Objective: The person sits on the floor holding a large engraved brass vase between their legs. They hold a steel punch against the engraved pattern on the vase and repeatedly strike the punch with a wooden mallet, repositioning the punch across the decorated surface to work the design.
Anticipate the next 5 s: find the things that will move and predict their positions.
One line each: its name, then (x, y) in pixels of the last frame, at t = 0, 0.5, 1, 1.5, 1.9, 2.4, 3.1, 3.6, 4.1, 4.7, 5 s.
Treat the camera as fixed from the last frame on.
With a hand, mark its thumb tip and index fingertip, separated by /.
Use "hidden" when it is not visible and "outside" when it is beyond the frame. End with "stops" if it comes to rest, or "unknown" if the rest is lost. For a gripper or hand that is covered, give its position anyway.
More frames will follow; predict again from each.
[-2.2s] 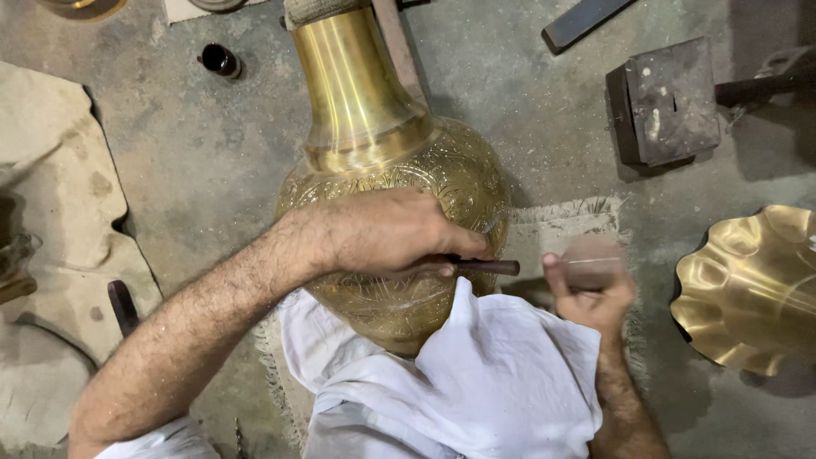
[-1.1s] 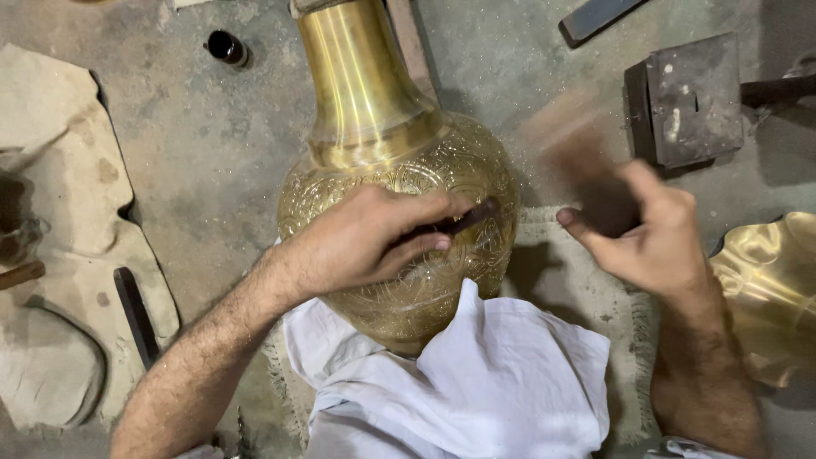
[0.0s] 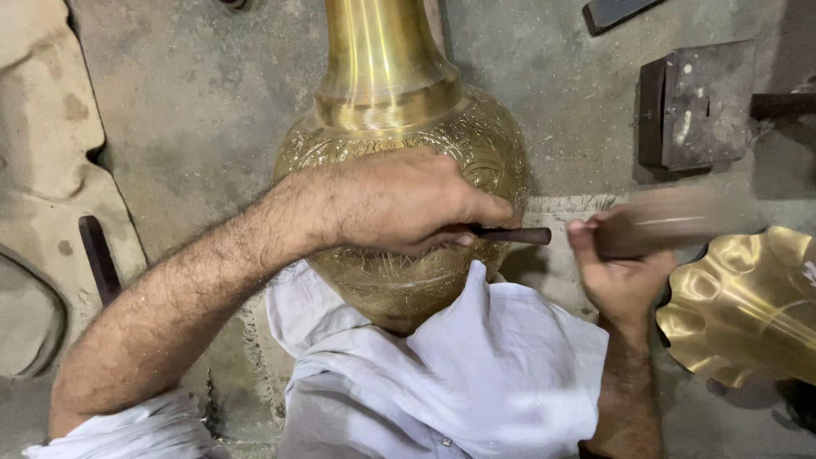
dark steel punch: (507, 235) (481, 200) (422, 196) (443, 199) (460, 184) (458, 194) (477, 203) (510, 250) (506, 251) (358, 173) (406, 184)
flat wooden mallet: (653, 226) (713, 140) (587, 83) (557, 134) (560, 123) (578, 132) (607, 164) (670, 271) (609, 264) (613, 224) (565, 224)
left hand: (480, 252)/(503, 234) (457, 228)/(484, 189) (423, 227)/(411, 187) (434, 231)/(438, 185) (454, 216)/(466, 169) (454, 224)/(456, 187) (462, 234)/(478, 195) (466, 252)/(497, 245) (476, 261)/(500, 252) (367, 211)/(374, 159) (400, 224)/(405, 167)
right hand: (574, 220)/(592, 217) (592, 191)/(613, 179) (637, 159)/(655, 99) (625, 173)/(633, 126) (589, 166)/(606, 125) (621, 161)/(627, 124) (613, 186)/(617, 146) (577, 233)/(616, 225) (558, 237)/(575, 238) (551, 237)/(568, 231) (533, 242)/(562, 226)

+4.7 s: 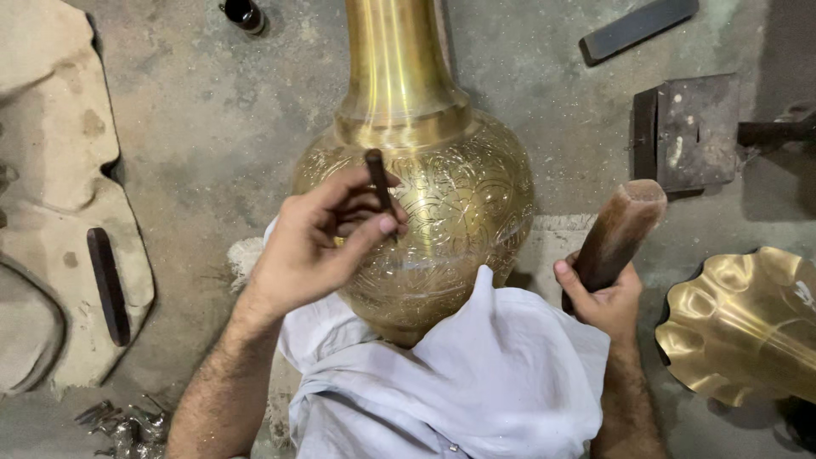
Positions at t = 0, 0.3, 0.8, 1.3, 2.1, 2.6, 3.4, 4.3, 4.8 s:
dark steel punch: (381, 187) (425, 198) (415, 187) (431, 195) (507, 234) (505, 243) (435, 214) (491, 236) (497, 233)
flat wooden mallet: (615, 240) (569, 240) (570, 244) (584, 238) (676, 241) (697, 253) (589, 171) (598, 234) (550, 234)
left hand: (388, 223)/(395, 175) (419, 235)/(425, 183) (409, 223)/(414, 170) (422, 231)/(436, 183) (479, 255)/(506, 229) (477, 261)/(507, 237) (437, 239)/(442, 205) (470, 260)/(495, 232) (469, 246)/(495, 230)
right hand: (556, 251)/(572, 247) (539, 256)/(566, 241) (539, 266)/(561, 250) (545, 260)/(564, 246) (576, 260)/(597, 248) (583, 259)/(606, 248) (558, 212)/(587, 190) (578, 240)/(602, 213) (549, 260)/(575, 241)

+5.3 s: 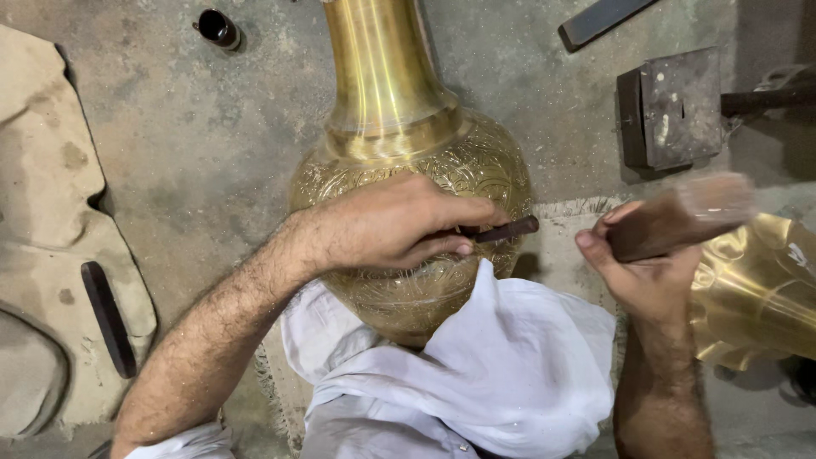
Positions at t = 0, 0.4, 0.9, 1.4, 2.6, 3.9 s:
dark steel punch: (501, 232) (499, 233) (437, 224) (483, 227) (514, 244) (503, 278)
flat wooden mallet: (673, 219) (587, 217) (591, 166) (611, 155) (597, 226) (583, 289)
left hand: (474, 254)/(506, 228) (478, 257)/(508, 229) (432, 252)/(439, 208) (464, 257)/(483, 220) (484, 256)/(524, 240) (467, 280)/(506, 280)
right hand: (591, 238)/(611, 222) (587, 231)/(606, 202) (610, 197)/(627, 160) (575, 206)/(592, 190) (560, 251)/(590, 232) (565, 242)/(598, 238)

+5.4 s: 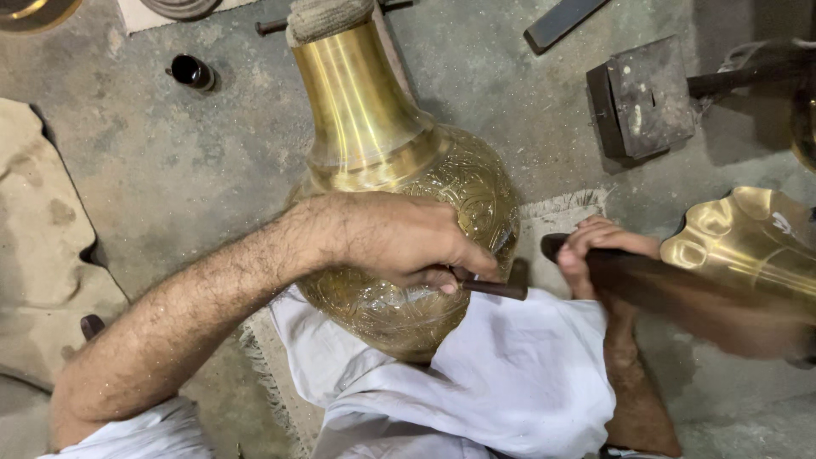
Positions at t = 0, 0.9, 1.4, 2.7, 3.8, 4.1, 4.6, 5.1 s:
dark steel punch: (490, 287) (491, 281) (474, 260) (446, 241) (520, 275) (506, 259) (461, 245) (477, 244)
flat wooden mallet: (682, 296) (572, 264) (599, 232) (662, 127) (672, 259) (577, 237) (545, 168) (695, 127)
left hand: (460, 300)/(493, 286) (463, 296)/(502, 278) (450, 280)/(482, 255) (454, 267)/(442, 223) (490, 280)/(520, 265) (484, 282)/(505, 260) (463, 276)/(457, 227) (471, 275)/(475, 232)
right hand: (537, 250)/(562, 239) (553, 246)/(582, 224) (563, 227)/(588, 206) (594, 178)/(610, 155) (575, 241)/(599, 232) (582, 244)/(600, 227) (603, 195)/(599, 168) (591, 199)/(602, 170)

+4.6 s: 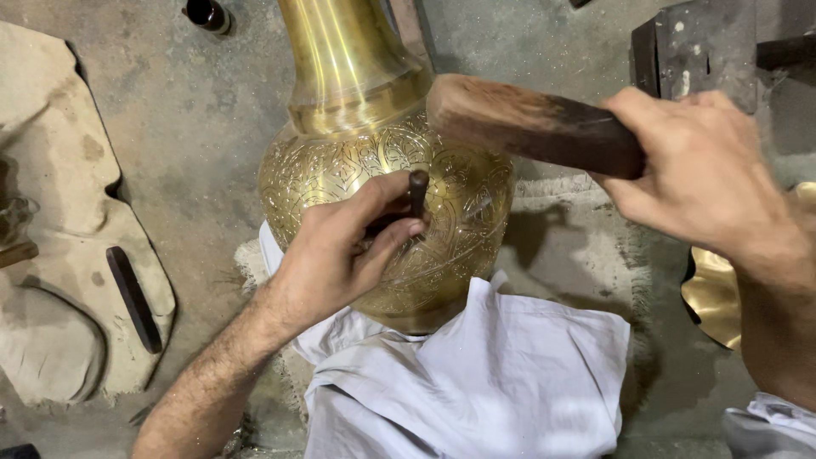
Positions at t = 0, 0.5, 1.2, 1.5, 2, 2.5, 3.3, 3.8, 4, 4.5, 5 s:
dark steel punch: (417, 199) (434, 200) (487, 238) (473, 217) (436, 198) (383, 230) (290, 246) (230, 257) (212, 261) (234, 274) (223, 280)
flat wooden mallet: (542, 128) (715, 73) (578, 242) (538, 210) (594, 110) (374, 156) (341, 311) (563, 174) (526, 246) hidden hidden
left hand: (416, 233)/(413, 179) (424, 233)/(432, 185) (447, 245)/(495, 229) (444, 240)/(477, 216) (431, 231)/(443, 183) (387, 250)/(372, 231) (387, 267)/(375, 257) (256, 256)/(219, 248) (233, 259)/(202, 247) (238, 259)/(234, 252) (223, 267)/(224, 249)
right hand: (606, 164)/(604, 130) (579, 161)/(594, 126) (561, 237)/(583, 214) (545, 237)/(562, 201) (572, 164)/(582, 140) (559, 174)/(517, 122) (540, 176)/(518, 150) (528, 201)/(556, 173) (508, 250)/(534, 238) (476, 280)/(502, 262) (468, 293)/(497, 268)

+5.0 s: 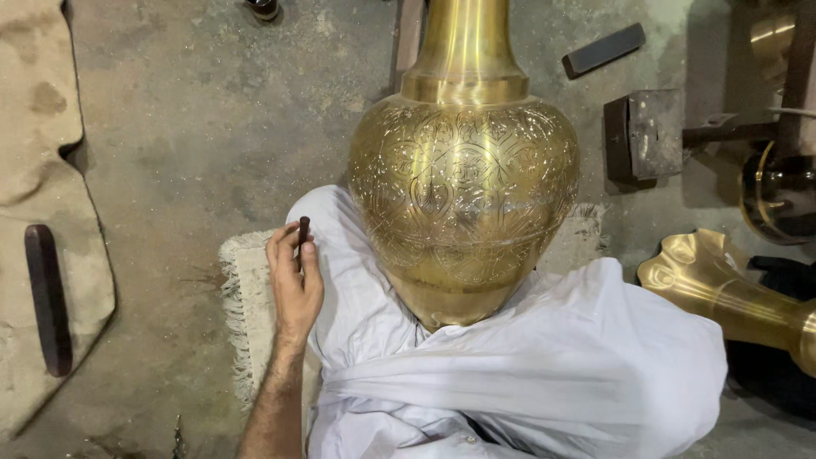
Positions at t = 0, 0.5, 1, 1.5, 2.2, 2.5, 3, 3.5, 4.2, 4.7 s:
dark steel punch: (302, 240) (304, 187) (317, 132) (331, 111) (353, 96) (302, 132) (481, 232) (492, 247) (511, 267) (524, 280)
flat wooden mallet: hidden hidden hidden hidden hidden hidden (601, 218) (615, 181) (563, 240) (656, 337)
left hand: (310, 224)/(307, 208) (311, 158)/(317, 145) (317, 108)/(333, 105) (331, 79)/(349, 84) (361, 51)/(378, 59) (315, 101)/(310, 87) (469, 252)/(485, 224) (474, 259)/(493, 234) (473, 255)/(502, 241) (477, 262)/(525, 273)
right hand: (519, 279)/(536, 262) (531, 179)/(531, 166) (548, 80)/(507, 85) (570, 89)/(520, 90) (595, 126)/(541, 118) (589, 170)/(558, 162) (578, 245)/(585, 240) (612, 234)/(637, 213) (607, 214)/(628, 202) (604, 229)/(635, 227)

